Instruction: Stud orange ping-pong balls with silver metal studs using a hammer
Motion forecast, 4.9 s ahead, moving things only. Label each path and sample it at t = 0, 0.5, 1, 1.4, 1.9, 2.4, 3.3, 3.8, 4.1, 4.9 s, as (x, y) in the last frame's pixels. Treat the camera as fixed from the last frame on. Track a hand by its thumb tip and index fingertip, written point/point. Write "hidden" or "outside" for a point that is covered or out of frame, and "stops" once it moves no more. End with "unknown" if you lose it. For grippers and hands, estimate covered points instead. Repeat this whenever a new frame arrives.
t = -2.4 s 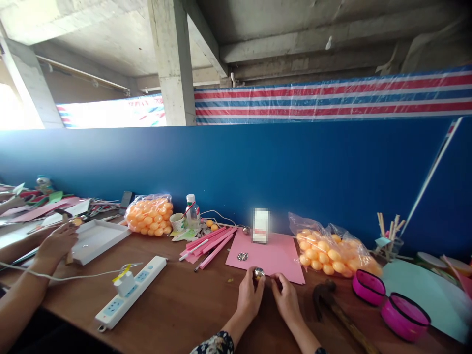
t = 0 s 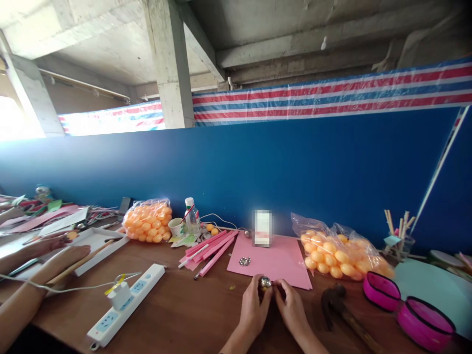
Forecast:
orange ping-pong ball with silver studs: (265, 284) (266, 284) (266, 284) (267, 285) (275, 265) (273, 268) (270, 273) stops
left hand: (268, 289)/(267, 280) (268, 289)/(267, 280) (268, 291)/(268, 281) (268, 290)/(269, 281) (277, 272)/(272, 256) (279, 272)/(271, 262) (270, 272)/(268, 266) (275, 278)/(270, 265) stops
right hand: (275, 287)/(272, 286) (275, 287)/(272, 286) (275, 287)/(272, 286) (275, 287)/(272, 286) (287, 273)/(284, 269) (293, 272)/(287, 269) (284, 275)/(281, 274) (282, 273)/(280, 274) (282, 273)/(279, 274) (280, 274)/(279, 278)

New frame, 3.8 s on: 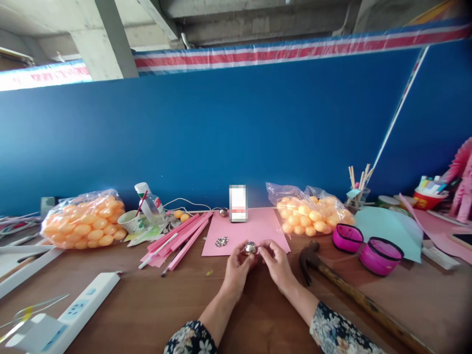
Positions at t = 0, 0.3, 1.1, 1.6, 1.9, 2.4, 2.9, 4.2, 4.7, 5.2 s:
right hand: (261, 246)/(259, 247) (261, 246)/(258, 247) (259, 248)/(258, 251) (258, 249)/(257, 252) (258, 249)/(256, 253) stops

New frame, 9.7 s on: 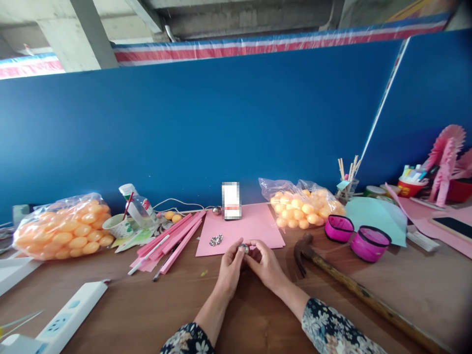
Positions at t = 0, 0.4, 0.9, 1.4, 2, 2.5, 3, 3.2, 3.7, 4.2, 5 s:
orange ping-pong ball with silver studs: (244, 249) (245, 250) (245, 248) (244, 248) (244, 243) (236, 244) (228, 247) (229, 247) (230, 247) (234, 246) (236, 244)
left hand: (242, 248)/(243, 238) (235, 244)/(242, 236) (241, 246)/(243, 239) (242, 247)/(241, 237) (242, 247)/(240, 236) (235, 243)/(236, 237) (233, 241)/(235, 238) (234, 242)/(235, 237) (234, 242)/(236, 239) (234, 242)/(237, 239) (235, 244)/(234, 235)
right hand: (246, 254)/(245, 244) (246, 254)/(246, 241) (247, 251)/(245, 242) (247, 252)/(245, 243) (250, 247)/(247, 237) (235, 222)/(233, 223) (212, 226)/(214, 223) (214, 232)/(217, 228) (217, 231)/(219, 228) (217, 223)/(216, 224) (251, 248)/(251, 247)

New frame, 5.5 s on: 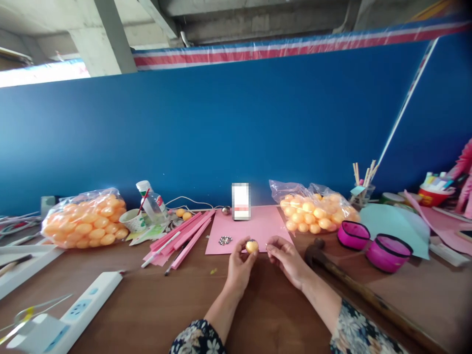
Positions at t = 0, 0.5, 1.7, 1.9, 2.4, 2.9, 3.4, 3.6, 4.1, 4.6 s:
right hand: (269, 244)/(269, 244) (260, 234)/(260, 235) (256, 244)/(255, 247) stops

